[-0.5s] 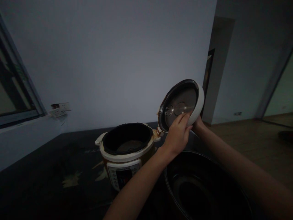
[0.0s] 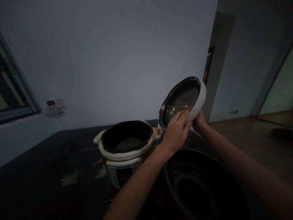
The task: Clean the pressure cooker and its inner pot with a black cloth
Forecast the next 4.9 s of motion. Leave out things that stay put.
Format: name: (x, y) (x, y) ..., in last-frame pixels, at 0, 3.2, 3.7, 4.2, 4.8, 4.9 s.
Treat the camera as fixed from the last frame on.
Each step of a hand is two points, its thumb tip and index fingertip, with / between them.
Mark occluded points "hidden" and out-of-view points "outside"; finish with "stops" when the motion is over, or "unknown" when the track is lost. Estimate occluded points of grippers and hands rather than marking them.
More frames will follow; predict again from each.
copper-colored inner pot with black interior: (206, 185) (218, 207) outside (81, 145) (119, 116) (119, 118)
left hand: (191, 123)/(195, 109) (175, 178)/(168, 154) outside/(122, 164) (27, 117)/(56, 110) (95, 104)/(104, 103) (98, 107)/(105, 106)

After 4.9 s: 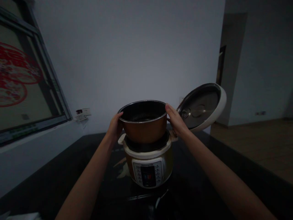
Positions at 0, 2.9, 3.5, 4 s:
copper-colored inner pot with black interior: (144, 120) (147, 136) (146, 137) (145, 141)
right hand: (166, 104)/(160, 103) (165, 133)/(163, 132) (162, 131)/(162, 127) (162, 146)/(162, 132)

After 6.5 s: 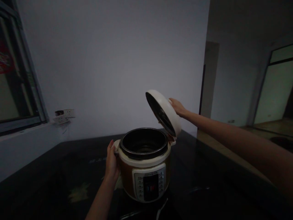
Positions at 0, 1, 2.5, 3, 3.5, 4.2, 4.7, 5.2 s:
hinged pressure cooker lid: (163, 113) (145, 134) (143, 143) stops
right hand: (164, 102)/(164, 106) (141, 118)/(144, 117) (135, 128)/(139, 126) (135, 127)/(138, 126) (135, 128)/(139, 126) (136, 128)/(139, 126) stops

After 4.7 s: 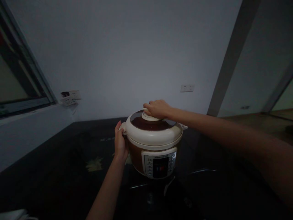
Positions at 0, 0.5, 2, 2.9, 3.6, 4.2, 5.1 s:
brown and cream pressure cooker: (153, 150) (153, 150) (153, 150) (157, 148) (158, 147) (162, 144) (167, 143)
hinged pressure cooker lid: (153, 126) (153, 127) (154, 126) (154, 125) (155, 125) (162, 125) (168, 126)
left hand: (125, 128)/(120, 122) (124, 128)/(120, 122) (124, 128)/(119, 121) (126, 125)/(132, 124) (127, 124)/(132, 122) (136, 124)/(140, 122) (143, 126)/(147, 124)
right hand: (144, 112)/(145, 108) (144, 112)/(144, 108) (148, 107)/(144, 94) (188, 122)/(177, 119) (186, 119)/(176, 119) (187, 118)/(180, 119) (191, 120)/(186, 120)

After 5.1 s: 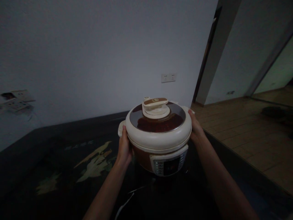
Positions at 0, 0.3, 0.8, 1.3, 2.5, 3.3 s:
black cloth with white trim: (130, 209) (130, 209) (130, 209) (130, 209) (146, 203) (182, 190)
left hand: (125, 125)/(132, 122) (126, 125)/(132, 122) (126, 125)/(132, 122) (120, 127)/(119, 122) (136, 214)/(142, 198) (173, 213)/(180, 201)
right hand: (187, 109)/(180, 111) (186, 109)/(180, 110) (187, 110)/(180, 110) (212, 116)/(207, 116) outside (198, 195)/(188, 188)

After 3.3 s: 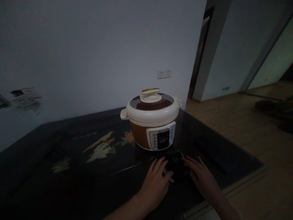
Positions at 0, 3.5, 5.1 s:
black cloth with white trim: (175, 167) (178, 159) (178, 159)
left hand: (168, 183)/(173, 175) (127, 142)/(138, 144) (129, 143)/(138, 144)
right hand: (189, 170)/(181, 166) (140, 148)/(142, 149) (140, 154)/(141, 154)

